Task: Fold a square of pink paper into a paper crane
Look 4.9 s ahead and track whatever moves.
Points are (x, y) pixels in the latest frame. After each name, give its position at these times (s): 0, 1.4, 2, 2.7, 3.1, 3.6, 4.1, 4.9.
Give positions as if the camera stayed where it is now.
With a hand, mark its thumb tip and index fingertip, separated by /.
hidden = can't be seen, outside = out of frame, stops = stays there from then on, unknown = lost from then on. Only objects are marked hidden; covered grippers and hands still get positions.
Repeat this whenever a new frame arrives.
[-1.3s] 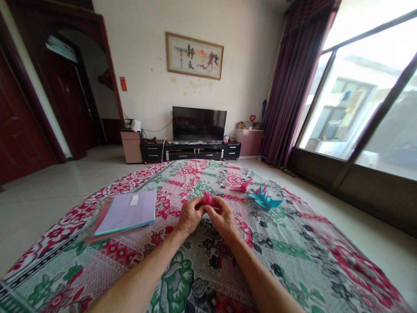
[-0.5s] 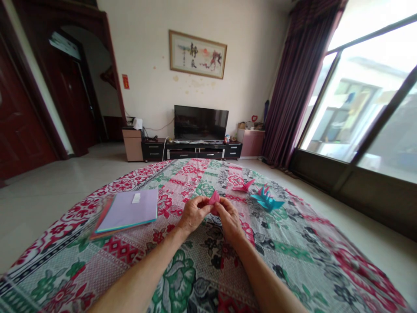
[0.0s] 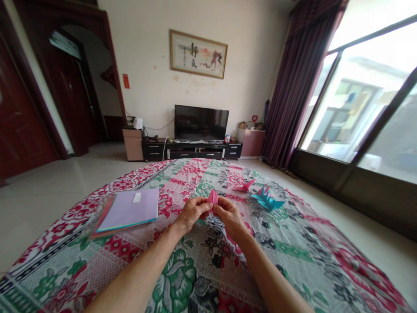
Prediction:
left hand: (212, 204)/(212, 204) (211, 206)/(212, 198) (212, 202)/(212, 194) (211, 202)/(214, 202) (210, 203)/(211, 203) (205, 202)/(208, 202) unknown

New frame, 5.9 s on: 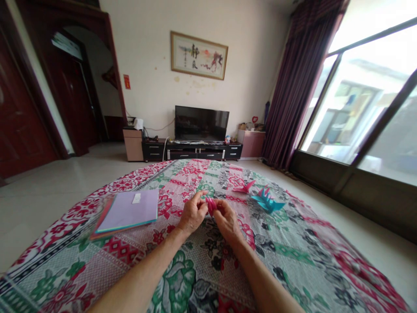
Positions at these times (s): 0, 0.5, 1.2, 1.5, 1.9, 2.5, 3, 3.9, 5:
left hand: (207, 203)/(208, 194) (206, 203)/(209, 197) (204, 203)/(207, 196) (202, 204)/(209, 197) (204, 206)/(209, 203) (203, 208)/(207, 204) (203, 208)/(207, 204) (199, 206)/(204, 202) (200, 201)/(200, 195)
right hand: (213, 208)/(211, 205) (217, 203)/(215, 203) (220, 209)/(220, 197) (220, 210)/(219, 198) (219, 210)/(216, 205) (219, 209)/(213, 208) (221, 211)/(216, 208) (221, 210)/(216, 207) (219, 203)/(222, 199)

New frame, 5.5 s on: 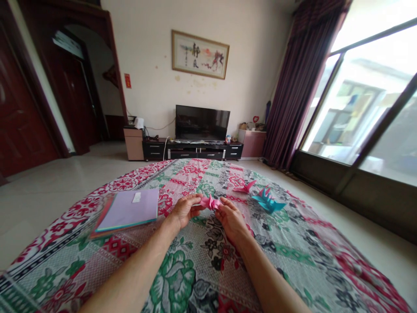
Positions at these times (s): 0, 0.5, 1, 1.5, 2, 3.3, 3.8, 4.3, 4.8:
left hand: (201, 200)/(202, 196) (202, 200)/(201, 195) (203, 198)/(201, 194) (204, 200)/(204, 196) (208, 201)/(205, 194) (206, 206)/(208, 203) (209, 205)/(211, 205) (206, 203)/(206, 207) (208, 202)/(209, 205)
right hand: (219, 205)/(221, 199) (221, 204)/(224, 197) (219, 207)/(222, 195) (217, 203)/(219, 198) (214, 203)/(217, 200) (216, 210)/(209, 200) (213, 208)/(209, 207) (215, 207)/(213, 209) (217, 210)/(212, 201)

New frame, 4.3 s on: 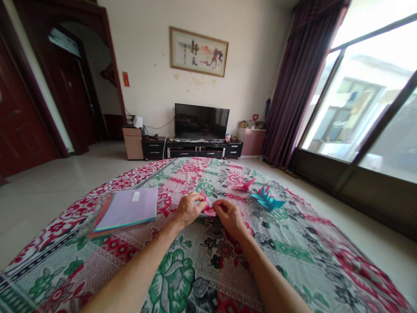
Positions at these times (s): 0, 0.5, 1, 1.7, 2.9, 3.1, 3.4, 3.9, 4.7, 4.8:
pink paper crane: (207, 207) (209, 203) (213, 200) (212, 203) (214, 203) (214, 202) (215, 202) (215, 199) (212, 201) (212, 202)
left hand: (205, 202)/(205, 205) (207, 200)/(208, 203) (210, 198)/(211, 200) (205, 196)/(210, 196) (206, 196)/(210, 196) (207, 196)/(210, 196) (208, 198)/(212, 196) (210, 198)/(213, 194) (207, 199)/(210, 200) (207, 199)/(209, 200)
right hand: (214, 206)/(212, 207) (216, 208)/(211, 199) (214, 204)/(214, 199) (213, 208)/(213, 202) (215, 209)/(215, 204) (215, 209)/(216, 205) (216, 209)/(216, 204) (216, 203)/(216, 199) (218, 198)/(214, 199) (215, 201)/(212, 200)

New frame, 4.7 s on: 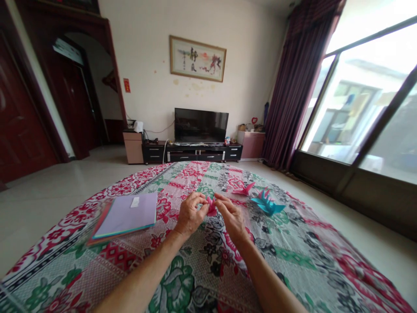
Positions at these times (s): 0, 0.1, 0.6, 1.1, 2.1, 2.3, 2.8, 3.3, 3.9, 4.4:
pink paper crane: (211, 206) (211, 207) (210, 212) (212, 218) (212, 220) stops
left hand: (207, 204)/(209, 205) (206, 204)/(209, 205) (207, 206)/(208, 209) (210, 211)/(211, 215) (207, 211)/(213, 210) (207, 211)/(212, 212) stops
right hand: (217, 203)/(213, 204) (215, 206)/(211, 205) (210, 211)/(207, 209) (209, 213)/(209, 217) (209, 216)/(209, 220) (209, 215)/(208, 218) (209, 213)/(208, 216) (209, 215)/(207, 219) (208, 213)/(207, 217) (209, 214)/(209, 221)

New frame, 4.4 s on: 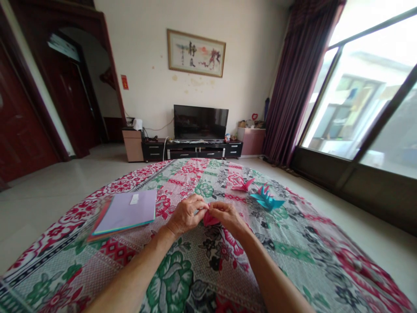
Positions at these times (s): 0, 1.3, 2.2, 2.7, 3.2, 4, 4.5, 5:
pink paper crane: (210, 217) (212, 216) (212, 209) (209, 202) (211, 200) (211, 206) stops
left hand: (205, 209)/(209, 209) (206, 211)/(212, 211) (205, 206)/(205, 214) (201, 199)/(203, 206) (202, 198)/(204, 193) (207, 205)/(209, 206) (209, 207)/(212, 201) (205, 200)/(209, 199)
right hand: (208, 210)/(208, 216) (210, 209)/(209, 213) (217, 200)/(211, 200) (211, 206)/(209, 203) (215, 203)/(214, 201) (215, 202)/(213, 203) (212, 204)/(211, 200) (213, 205)/(211, 202)

